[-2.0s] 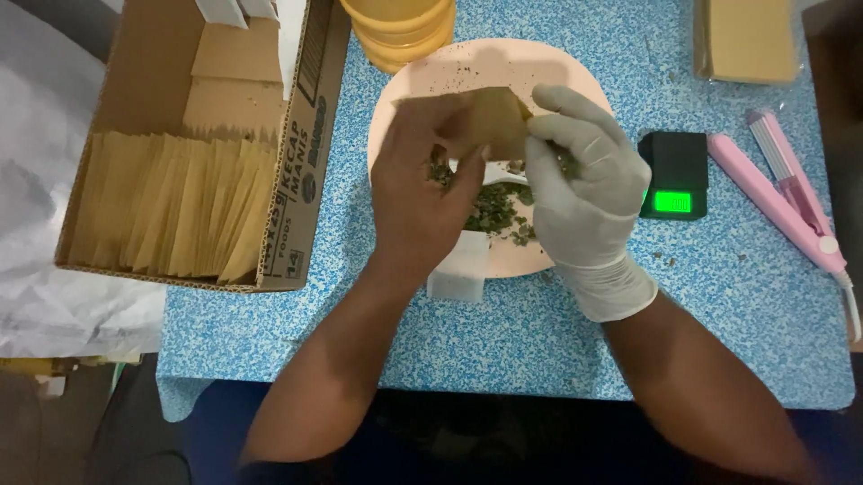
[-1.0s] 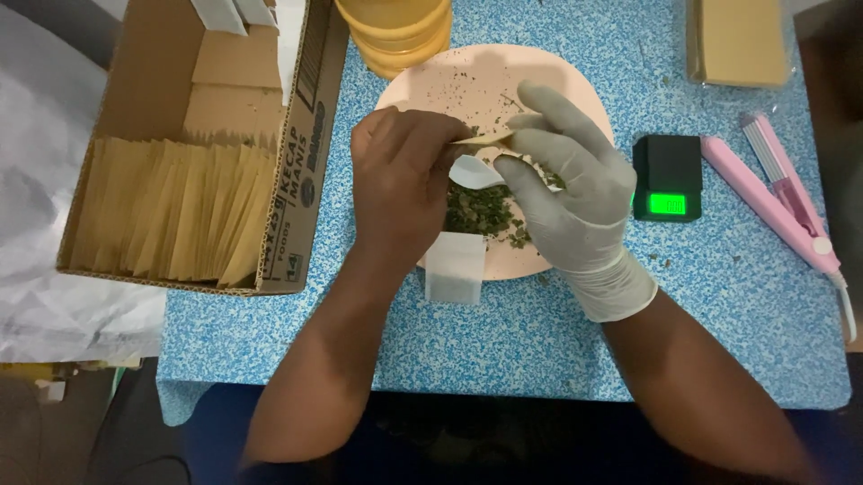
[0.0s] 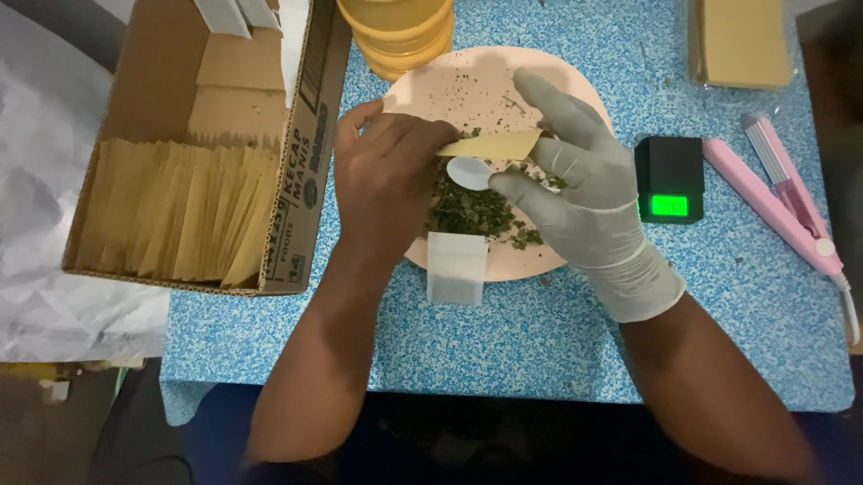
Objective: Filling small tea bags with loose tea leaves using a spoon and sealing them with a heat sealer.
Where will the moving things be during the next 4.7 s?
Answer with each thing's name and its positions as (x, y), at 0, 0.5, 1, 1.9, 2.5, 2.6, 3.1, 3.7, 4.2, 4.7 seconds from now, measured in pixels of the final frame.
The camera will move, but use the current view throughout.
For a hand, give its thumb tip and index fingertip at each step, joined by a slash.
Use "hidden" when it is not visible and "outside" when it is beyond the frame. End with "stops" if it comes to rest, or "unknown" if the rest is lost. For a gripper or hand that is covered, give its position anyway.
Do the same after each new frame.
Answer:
brown kraft paper pouch: (483, 145) (484, 155) (490, 187) (450, 183) (462, 199) (466, 202) (463, 198) (457, 196) (464, 220) (450, 225)
left hand: (426, 139)/(452, 139) (406, 138)/(436, 129) (491, 224)/(523, 120) (459, 219)/(495, 128) (440, 229)/(507, 144) (439, 229)/(509, 147) (411, 227)/(473, 152) (374, 199)/(416, 126) (458, 274)/(513, 156) (450, 262)/(491, 180)
right hand: (496, 168)/(509, 146) (498, 167)/(493, 144) (539, 145)/(528, 174) (455, 197)/(474, 194) (478, 202)/(465, 206) (486, 212)/(472, 213) (502, 208)/(465, 202) (494, 229)/(461, 200) (515, 220)/(527, 241) (499, 217)/(496, 233)

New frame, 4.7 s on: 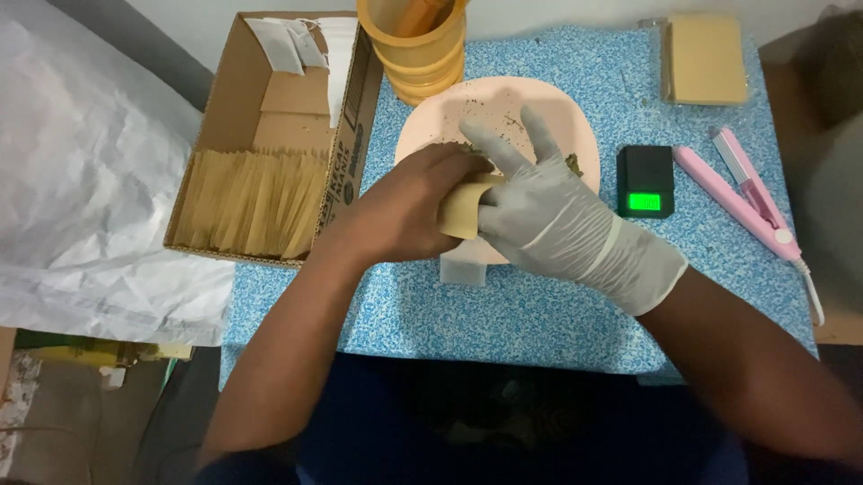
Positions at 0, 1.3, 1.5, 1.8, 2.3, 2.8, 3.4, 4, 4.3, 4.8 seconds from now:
brown kraft paper pouch: (458, 209) (443, 175) (440, 177) (443, 179) (443, 180) (442, 178) (441, 180) (436, 178) (440, 178) (461, 180)
white tea bag with string: (462, 261) (462, 261) (462, 261) (462, 261) (462, 261) (462, 261) (462, 261) (459, 269) (482, 246) (521, 166)
left hand: (458, 237)/(489, 173) (455, 202)/(459, 141) (453, 202)/(455, 144) (454, 203)/(456, 146) (458, 209)/(456, 147) (452, 203)/(453, 145) (456, 211)/(454, 146) (449, 200)/(449, 145) (454, 209)/(451, 144) (464, 208)/(467, 140)
right hand: (497, 203)/(496, 217) (499, 239)/(472, 210) (494, 237)/(475, 213) (496, 230)/(477, 216) (491, 230)/(469, 210) (478, 266)/(450, 252) (492, 210)/(480, 198) (463, 234)/(465, 238) (489, 239)/(493, 249) (554, 155)/(559, 162)

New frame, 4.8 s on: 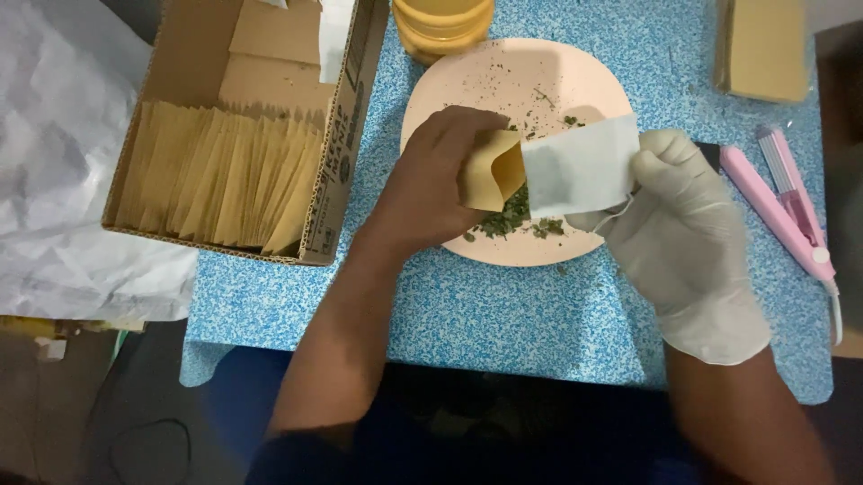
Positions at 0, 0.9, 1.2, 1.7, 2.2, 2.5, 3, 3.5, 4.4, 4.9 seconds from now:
brown kraft paper pouch: (488, 170) (493, 168) (494, 168) (497, 169) (502, 172) (501, 173) (501, 188) (501, 209) (502, 214) (523, 181)
white tea bag with string: (580, 167) (567, 158) (568, 157) (550, 167) (551, 175) (551, 178) (550, 201) (543, 232) (541, 241) (571, 234)
left hand: (486, 203)/(503, 123) (487, 207)/(503, 114) (493, 207)/(505, 116) (486, 213)/(502, 115) (501, 205)/(510, 123) (480, 208)/(510, 122) (506, 222)/(526, 141) (504, 232)/(538, 166) (504, 234)/(551, 188) (460, 187)/(506, 134)
right hand: (636, 162)/(639, 170) (612, 159)/(621, 163) (614, 157)/(619, 163) (585, 175)/(587, 180) (554, 187)/(592, 180) (573, 189)/(587, 154) (623, 169)/(538, 191) (585, 200)/(553, 216) (548, 200)/(544, 222) (568, 186)/(568, 194)

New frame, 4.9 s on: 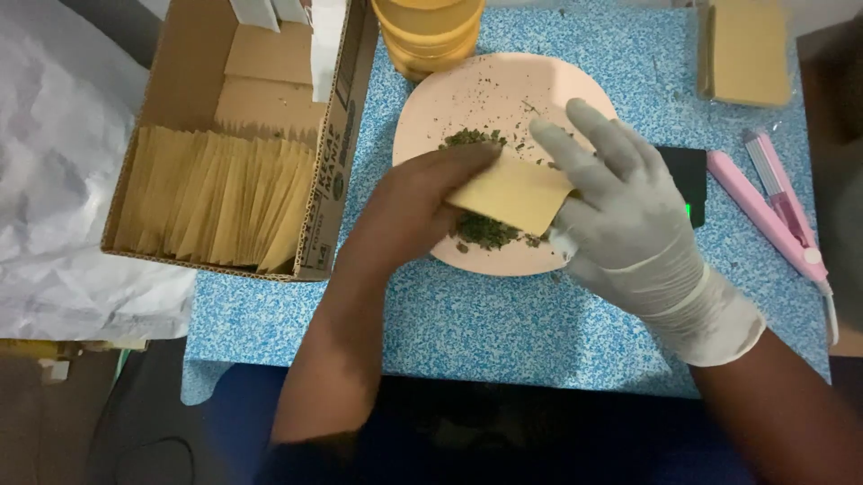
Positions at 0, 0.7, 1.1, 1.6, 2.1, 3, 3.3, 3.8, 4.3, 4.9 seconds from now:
brown kraft paper pouch: (510, 193) (489, 189) (471, 190) (471, 185) (485, 197) (500, 208) (505, 211) (503, 210) (501, 207) (492, 205)
white tea bag with string: (560, 242) (545, 264) (510, 266) (508, 261) (524, 260) hidden hidden hidden hidden hidden
left hand: (450, 199)/(492, 147) (441, 150)/(455, 142) (443, 153)/(415, 88) (459, 142)/(450, 94) (454, 158)/(461, 114) (474, 177)/(482, 128) (483, 179)/(487, 126) (483, 174)/(489, 125) (478, 177)/(485, 127) (455, 175)/(472, 129)
right hand: (553, 196)/(554, 204) (522, 252)/(525, 194) (500, 250)/(514, 216) (511, 218)/(509, 215) (526, 235)/(524, 216) (524, 232)/(552, 243) (532, 224)/(536, 178) (526, 224)/(514, 183) (523, 218)/(529, 176) (530, 225)/(543, 234)

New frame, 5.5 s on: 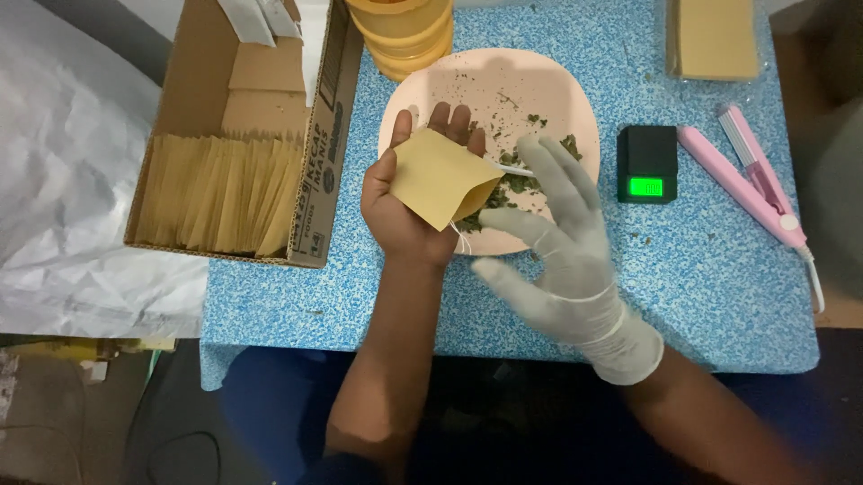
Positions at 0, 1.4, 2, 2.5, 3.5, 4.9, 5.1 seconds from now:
brown kraft paper pouch: (441, 176) (443, 180) (435, 180) (443, 184) (453, 190) (461, 154) (471, 169)
left hand: (397, 151)/(407, 116) (399, 159)/(408, 127) (389, 158)/(399, 130) (398, 162)/(408, 132) (421, 173)/(427, 133) (431, 192)/(384, 154) (434, 197)/(388, 141)
right hand: (473, 252)/(481, 217) (481, 201)/(483, 207) (479, 220)/(488, 201) (490, 191)/(490, 199) (505, 199)/(479, 151) (525, 150)/(517, 142) (524, 136)/(514, 101)

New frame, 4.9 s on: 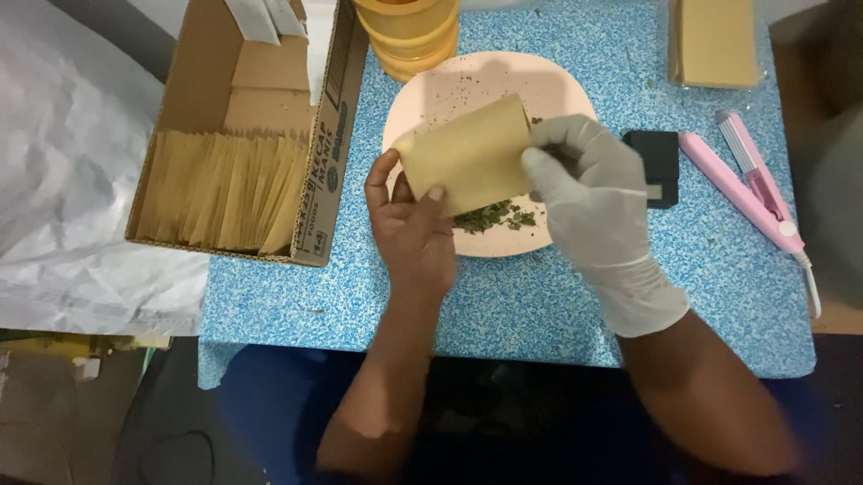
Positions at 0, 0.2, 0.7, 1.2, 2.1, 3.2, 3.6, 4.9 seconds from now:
brown kraft paper pouch: (467, 156) (476, 171) (471, 197) (475, 194) (535, 166) (494, 162) (498, 166) (503, 174)
pink heat sealer: (747, 187) (747, 187) (747, 187) (747, 187) (766, 177) (570, 128) (554, 124) (564, 132)
left hand: (435, 193)/(388, 155) (439, 198)/(393, 142) (467, 170)/(461, 158) (455, 161)/(455, 166) (529, 132)/(518, 148) (477, 138)/(475, 120) (481, 136)/(485, 118) (489, 150)/(488, 131)
right hand: (531, 153)/(523, 145) (531, 139)/(521, 104) (503, 174)/(515, 121) (506, 166)/(529, 118) (717, 182)/(752, 156) (540, 171)/(546, 107) (533, 168)/(542, 114) (542, 172)/(550, 122)

